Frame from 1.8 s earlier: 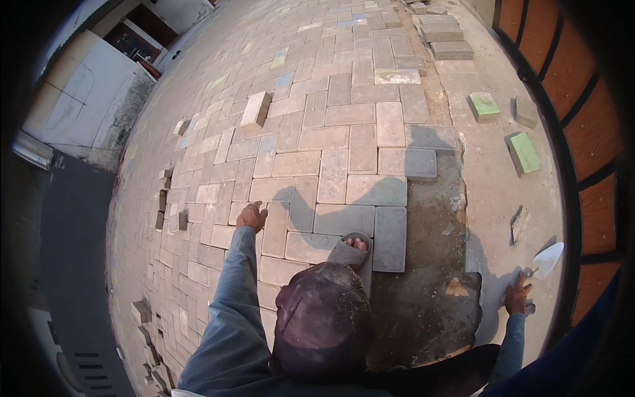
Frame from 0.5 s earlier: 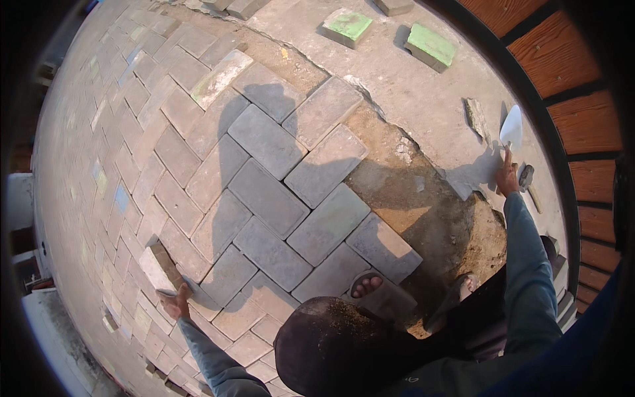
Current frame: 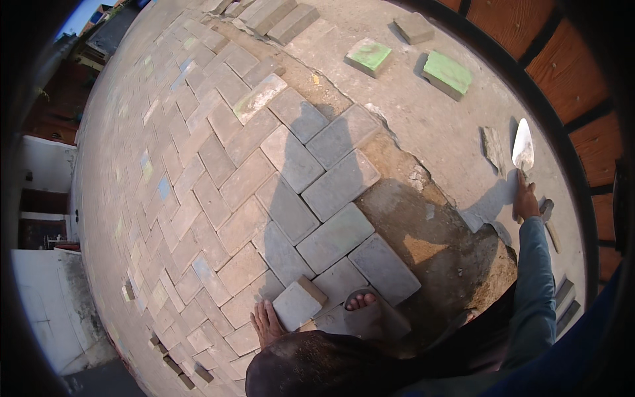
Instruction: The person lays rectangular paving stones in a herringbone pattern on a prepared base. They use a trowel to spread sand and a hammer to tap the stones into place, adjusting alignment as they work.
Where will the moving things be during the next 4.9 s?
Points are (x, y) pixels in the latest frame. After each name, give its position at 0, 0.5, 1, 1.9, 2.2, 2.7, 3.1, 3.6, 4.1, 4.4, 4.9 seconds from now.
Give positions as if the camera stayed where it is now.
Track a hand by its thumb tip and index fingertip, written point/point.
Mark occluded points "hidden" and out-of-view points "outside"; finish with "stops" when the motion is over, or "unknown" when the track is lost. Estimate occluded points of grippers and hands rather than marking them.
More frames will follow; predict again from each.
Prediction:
grey rectangular paving stone: (299, 304) (345, 290) (404, 278) (381, 207) (379, 208) (386, 217) stops
wooden-handled club hammer: (548, 218) (548, 218) (548, 218) (548, 218) (548, 218) (540, 208) (537, 219) (517, 181) (390, 192) (377, 203) (403, 175)
left hand: (293, 325)/(262, 304) (328, 318)/(312, 275) (396, 277)/(410, 247) (332, 222)/(311, 205) (329, 223)/(309, 206) (321, 222)/(304, 205) (319, 220)/(302, 203) (323, 223)/(305, 206) stops
right hand: (518, 192)/(518, 168) (440, 256)/(439, 221) (403, 284)/(407, 239) (383, 234)/(403, 191) (381, 229)/(396, 194) (543, 203)/(548, 195) (538, 237)/(545, 232) (510, 206)/(508, 213) (406, 213)/(416, 209) (395, 221)/(405, 215) (410, 191)/(414, 194)

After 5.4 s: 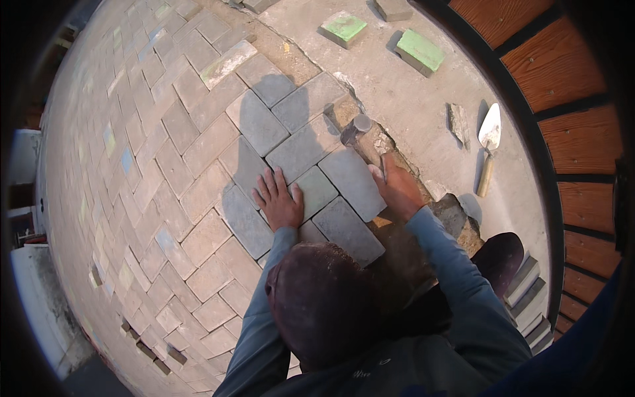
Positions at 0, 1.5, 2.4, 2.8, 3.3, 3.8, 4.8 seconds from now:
wooden-handled club hammer: (361, 139) (479, 53) (371, 88) (410, 39) (464, 2) (385, 116) (535, 127)
right hand: (372, 170)/(382, 164) (421, 76)/(427, 78) (378, 111)/(388, 118) (392, 77)/(399, 77) (448, 53)/(447, 62) (395, 149)/(404, 147) (481, 134)/(479, 134)

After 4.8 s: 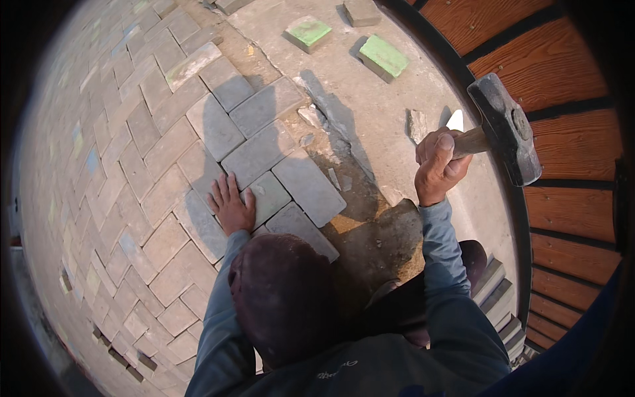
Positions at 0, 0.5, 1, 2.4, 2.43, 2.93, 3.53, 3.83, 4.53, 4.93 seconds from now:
wooden-handled club hammer: (490, 134) (455, 95) (391, 166) (401, 159) (411, 155) (379, 193) (383, 132) (404, 99) (385, 88) (357, 111)
right hand: (434, 140)/(433, 140) (427, 128)/(422, 136) (393, 185)/(393, 197) (398, 185)/(396, 199) (406, 181)/(402, 196) (381, 212)/(381, 227) (381, 159)/(389, 160) (399, 132)/(395, 150) (383, 124)/(380, 140) (361, 139)/(370, 139)

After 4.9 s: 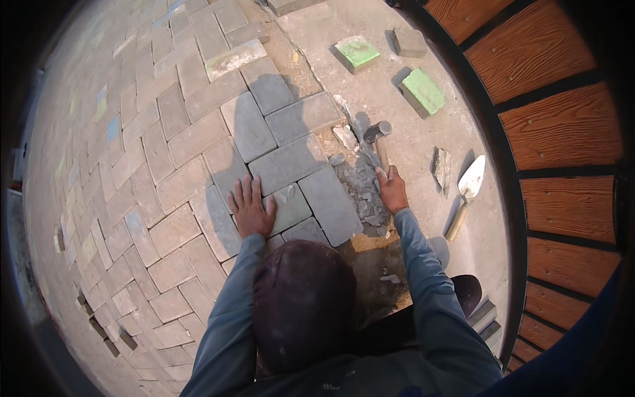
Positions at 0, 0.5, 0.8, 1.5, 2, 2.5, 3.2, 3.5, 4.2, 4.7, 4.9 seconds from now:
wooden-handled club hammer: (379, 141) (558, 115) (370, 131) (366, 142) (459, 87) (413, 144) stops
small concrete rubble chunks: (345, 137) (345, 137) (345, 137) (345, 137) (345, 137) (345, 137) (350, 149) (410, 210) (419, 199) stops
right hand: (379, 169)/(387, 171) (490, 96)/(476, 106) (367, 167)/(370, 178) (364, 172)/(365, 184) (440, 117)/(444, 126) (387, 143)/(398, 139) (355, 152)/(349, 141) (405, 201)/(401, 198) (370, 230)/(364, 220) (354, 205)/(343, 187) (338, 182)/(330, 162)

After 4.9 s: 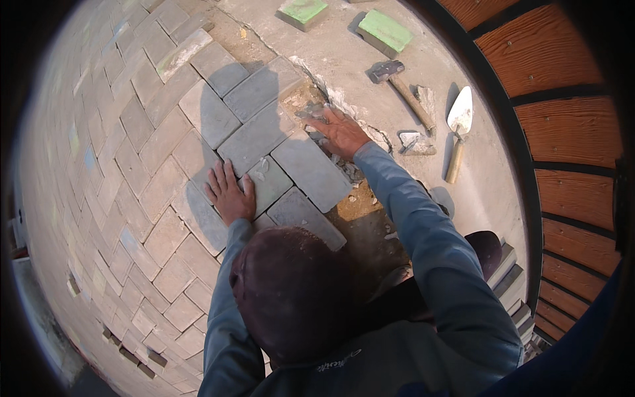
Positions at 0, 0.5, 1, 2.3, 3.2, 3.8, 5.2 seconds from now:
left hand: (246, 176)/(226, 160) (243, 176)/(225, 159) (244, 179)/(227, 163) (260, 176)/(260, 165) (306, 195)/(305, 188) (299, 219)/(295, 196) (243, 143)/(224, 128)
right hand: (323, 142)/(309, 122) (356, 197)/(348, 178) (435, 236)/(432, 232) (393, 239)/(386, 230) (321, 197)/(311, 208) (439, 206)/(440, 202) (349, 180)/(355, 170)

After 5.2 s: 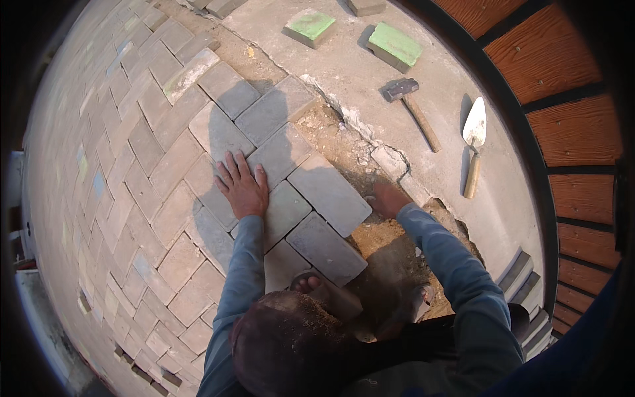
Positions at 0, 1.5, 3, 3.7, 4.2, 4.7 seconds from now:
left hand: (258, 167)/(237, 152) (261, 169)/(239, 152) (262, 168)/(240, 153) (247, 153)/(228, 137) (211, 173)/(219, 155) (278, 65)/(277, 52)
right hand: (368, 200)/(374, 189) (354, 162)/(341, 151) (352, 171)/(344, 153) (492, 313)/(495, 308) (443, 365)/(449, 362) (459, 320)/(462, 323)

